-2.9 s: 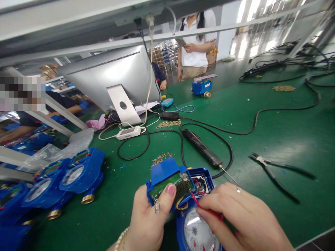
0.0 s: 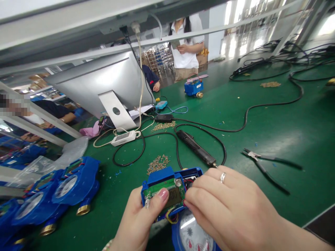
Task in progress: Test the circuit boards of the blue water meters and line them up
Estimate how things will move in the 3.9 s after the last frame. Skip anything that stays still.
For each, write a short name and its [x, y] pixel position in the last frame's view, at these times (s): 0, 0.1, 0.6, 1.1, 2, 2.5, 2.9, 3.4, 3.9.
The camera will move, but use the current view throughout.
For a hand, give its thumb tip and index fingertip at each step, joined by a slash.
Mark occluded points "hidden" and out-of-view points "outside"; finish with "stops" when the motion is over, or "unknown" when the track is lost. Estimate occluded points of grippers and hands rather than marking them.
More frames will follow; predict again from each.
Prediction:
LCD circuit board in blue plastic holder: hidden [162, 193] [161, 194] [161, 192] [161, 202] [158, 190] [158, 204] [156, 202] [159, 214]
right hand: [193, 197]/[193, 204] [192, 195]/[193, 203] [196, 194]/[200, 199] [196, 184]/[194, 191] [176, 193]/[180, 197] [192, 232]/[190, 204] [191, 219]/[187, 198] [193, 221]/[186, 204] [191, 227]/[189, 203]

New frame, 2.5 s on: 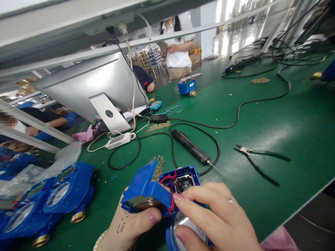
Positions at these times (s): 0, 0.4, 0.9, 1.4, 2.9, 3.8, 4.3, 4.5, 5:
LCD circuit board in blue plastic holder: [148, 192] [148, 206] [146, 204] [148, 216] [171, 186] [165, 188] [172, 181] [170, 183] [171, 180]
left hand: [161, 208]/[163, 189] [168, 218]/[165, 198] [167, 220]/[165, 200] [170, 229]/[166, 201] [183, 196]/[181, 196] [169, 207]/[179, 181] [180, 201]/[187, 173] [178, 203]/[187, 172] [173, 197]/[186, 178]
right hand: [181, 230]/[179, 203] [180, 218]/[177, 197] [182, 219]/[174, 204] [180, 225]/[177, 202] [186, 196]/[188, 187] [184, 193]/[185, 185] [189, 185]/[189, 178] [188, 184]/[187, 176] [188, 183]/[188, 174]

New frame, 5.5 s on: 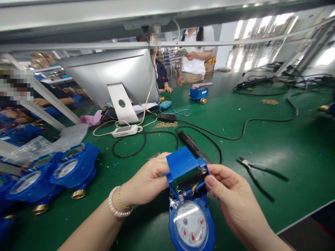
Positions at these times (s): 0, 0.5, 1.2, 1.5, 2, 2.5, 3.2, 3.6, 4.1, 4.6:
LCD circuit board in blue plastic holder: [187, 172] [185, 174] [191, 178] [198, 186] [202, 186] [207, 186] [194, 178] [190, 171] [184, 173] [184, 173]
left hand: [184, 180]/[185, 190] [171, 193]/[182, 193] [180, 193]/[182, 201] [173, 193]/[184, 198] [182, 185]/[180, 194] [182, 185]/[182, 189] [178, 179]/[176, 186] [182, 184]/[172, 187] [173, 176]/[167, 190] [171, 172]/[170, 186]
right hand: [204, 177]/[201, 170] [202, 177]/[199, 171] [200, 187]/[192, 157] [206, 196]/[200, 175] unknown

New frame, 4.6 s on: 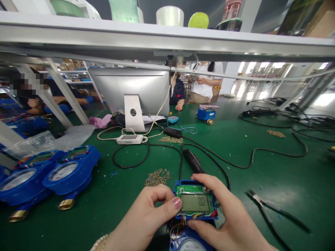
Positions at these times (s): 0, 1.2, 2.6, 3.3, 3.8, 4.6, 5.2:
LCD circuit board in blue plastic holder: [195, 201] [194, 200] [198, 198] [197, 198] [201, 205] [202, 207] [200, 204]
left hand: [183, 198]/[177, 215] [181, 196]/[178, 213] [179, 248]/[176, 218] [201, 224]/[175, 217] [186, 228]/[172, 224] [175, 223]/[179, 204] [170, 218]/[175, 205]
right hand: [195, 213]/[197, 177] [199, 220]/[193, 174] [188, 210]/[187, 179] [187, 210]/[186, 179] [189, 218]/[192, 182] [191, 222]/[192, 185] [188, 219]/[190, 183]

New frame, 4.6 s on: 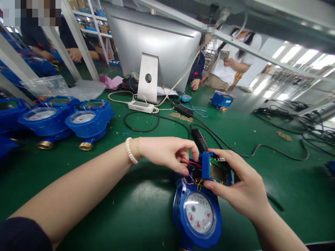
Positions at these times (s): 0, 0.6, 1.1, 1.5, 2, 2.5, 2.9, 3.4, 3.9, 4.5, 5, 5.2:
left hand: [189, 177]/[193, 166] [184, 173]/[190, 165] [180, 155]/[189, 161] [182, 160]/[187, 153] [193, 170]/[196, 174] [195, 173]/[192, 177] [193, 175]/[189, 176] [186, 188]/[189, 177] [197, 179]/[195, 178] [200, 176]/[193, 179] [206, 188]/[197, 181] [203, 181]/[199, 181]
right hand: [203, 179]/[209, 153] [201, 177]/[208, 151] [200, 180]/[205, 153] [201, 180]/[207, 153] [200, 180]/[208, 152] [201, 183]/[209, 153] [200, 184]/[210, 153] [201, 177]/[208, 149] [201, 177]/[208, 149] [206, 183]/[215, 155] [210, 181]/[216, 155] [210, 186]/[216, 158]

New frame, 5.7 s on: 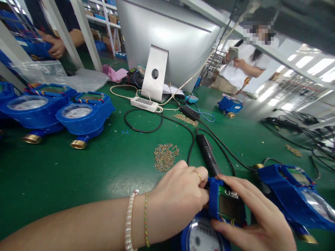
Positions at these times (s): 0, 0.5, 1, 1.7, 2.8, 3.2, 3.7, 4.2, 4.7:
LCD circuit board in blue plastic holder: [228, 204] [221, 196] [222, 196] [222, 197] [221, 197] [221, 199] [219, 197] [216, 197] [215, 196]
left hand: [206, 200]/[200, 203] [199, 209]/[202, 196] [202, 194]/[194, 194] [200, 199]/[193, 191] [185, 178]/[182, 182] [201, 204]/[199, 188] [196, 186]/[194, 187] [195, 198]/[191, 193] [193, 193]/[191, 194]
right hand: [215, 218]/[222, 181] [208, 202]/[211, 174] [208, 203]/[211, 174] [208, 203]/[212, 175] [207, 203]/[212, 175] [207, 203]/[211, 175] [205, 204]/[210, 175] [202, 202]/[209, 176] [201, 203]/[207, 176]

